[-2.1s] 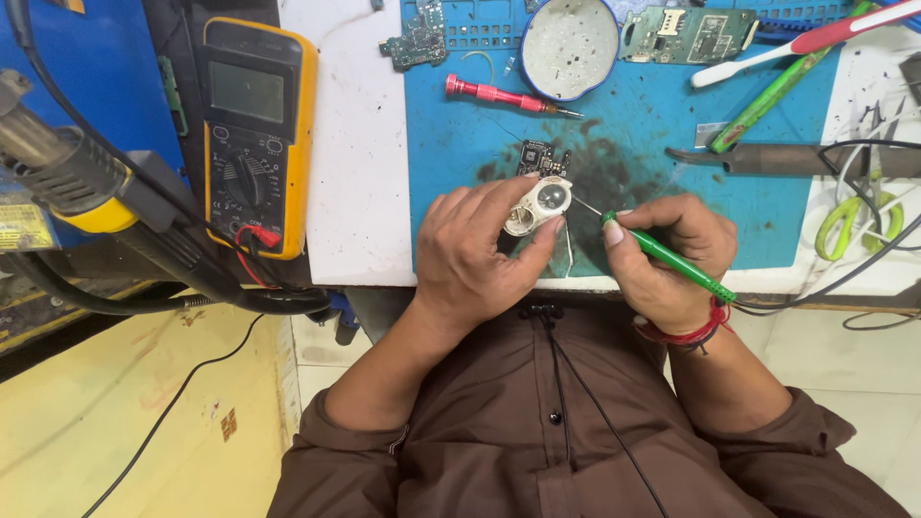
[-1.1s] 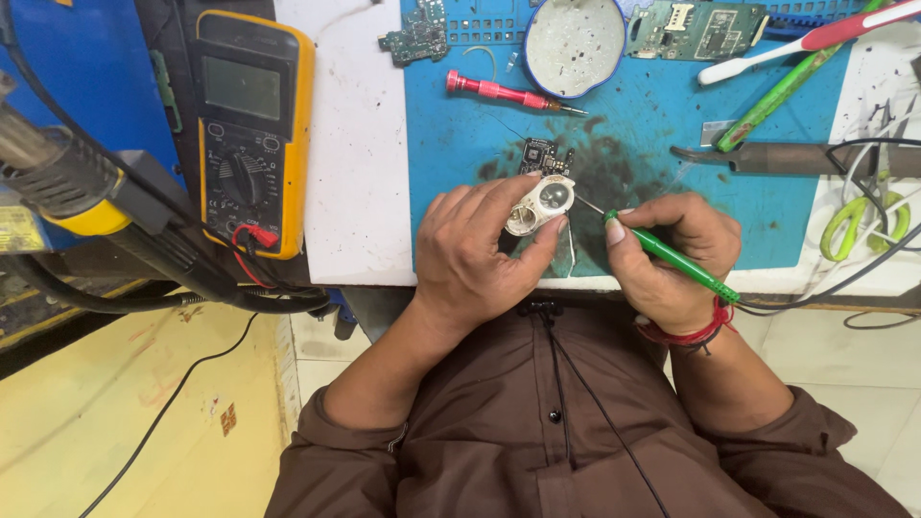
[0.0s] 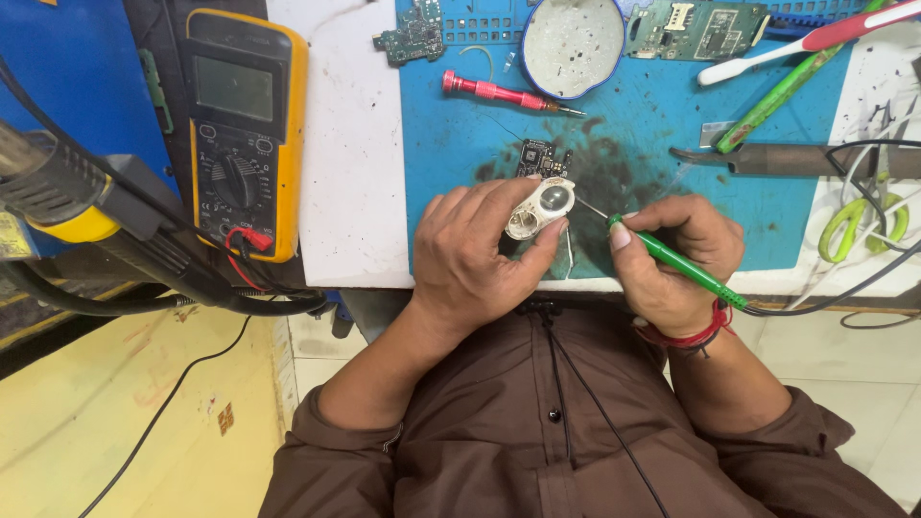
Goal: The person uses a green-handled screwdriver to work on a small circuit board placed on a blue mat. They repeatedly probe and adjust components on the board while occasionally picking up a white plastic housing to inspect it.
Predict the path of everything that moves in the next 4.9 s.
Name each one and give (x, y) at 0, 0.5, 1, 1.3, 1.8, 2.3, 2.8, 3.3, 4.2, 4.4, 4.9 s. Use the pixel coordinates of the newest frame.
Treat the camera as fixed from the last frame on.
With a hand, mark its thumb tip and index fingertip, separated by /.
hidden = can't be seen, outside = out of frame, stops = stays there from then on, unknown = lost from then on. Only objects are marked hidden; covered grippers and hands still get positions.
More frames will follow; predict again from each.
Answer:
green-handled screwdriver-like tool: (665, 253) (663, 254) (661, 253) (658, 251) (671, 230) (708, 192) (761, 213) (769, 277) (729, 251) (683, 235) (654, 225)
white plastic magnifier housing: (541, 209) (540, 206) (539, 206) (538, 206) (536, 207) (534, 221) (519, 231) (525, 221) (517, 211) (504, 197) (525, 224)
left hand: (556, 223)/(535, 181) (555, 223)/(534, 181) (554, 222)/(534, 180) (554, 222)/(533, 180) (552, 223)/(531, 183) (548, 233)/(530, 195) (542, 238)/(520, 201) (544, 233)/(523, 195) (537, 221)/(515, 180) (523, 211)/(501, 166) (539, 234)/(522, 195)
right hand: (622, 225)/(637, 223) (616, 222)/(633, 221) (614, 222)/(631, 221) (612, 221)/(629, 218) (643, 208)/(657, 205) (653, 167)/(672, 185) (742, 189)/(739, 190) (792, 291)/(768, 269) (716, 251)/(724, 225) (664, 225)/(674, 206) (622, 206)/(639, 196)

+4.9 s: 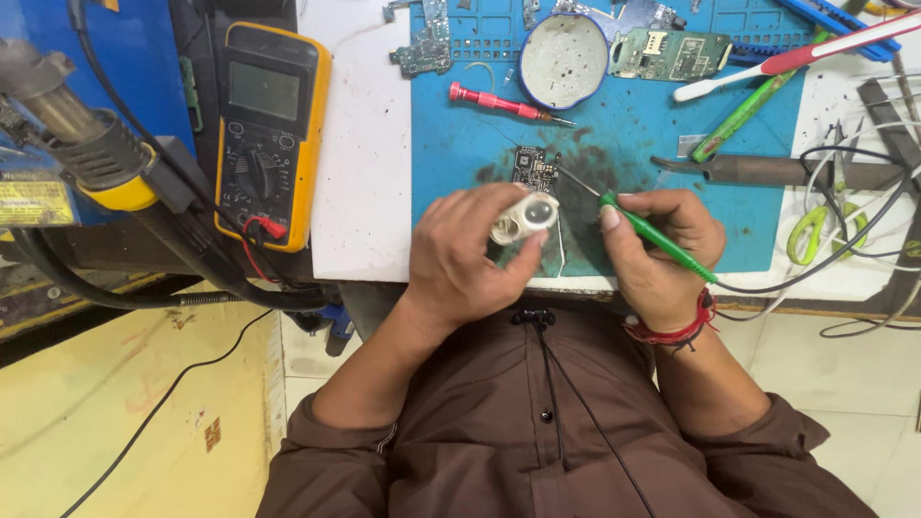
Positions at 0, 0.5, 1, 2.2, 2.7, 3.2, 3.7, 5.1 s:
white plastic magnifier housing: (524, 219) (544, 230) (544, 230) (544, 231) (501, 202) (450, 156) stops
small black circuit board: (537, 180) (537, 180) (537, 180) (537, 180) (537, 180) (543, 190) (552, 190) (555, 188)
left hand: (536, 230)/(522, 192) (551, 243)/(540, 204) (552, 244)/(541, 204) (551, 242)/(541, 207) (515, 210)/(497, 175) (527, 233)/(535, 144) (546, 219)/(531, 138) (541, 213)/(534, 192)
right hand: (613, 210)/(628, 201) (609, 207)/(625, 204) (608, 208)/(624, 205) (609, 208)/(622, 208) (616, 212)/(628, 206) (634, 208)/(647, 204) (627, 213)/(642, 210) (612, 211)/(627, 211)

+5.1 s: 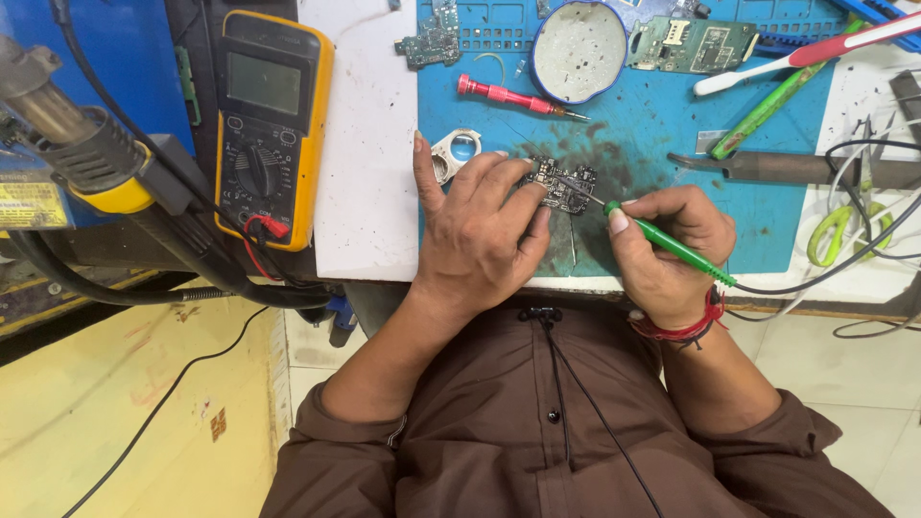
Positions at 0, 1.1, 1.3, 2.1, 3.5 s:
left hand: (546, 212)/(539, 191) (546, 212)/(540, 193) (545, 212)/(539, 193) (545, 211)/(539, 192) (540, 215)/(544, 154)

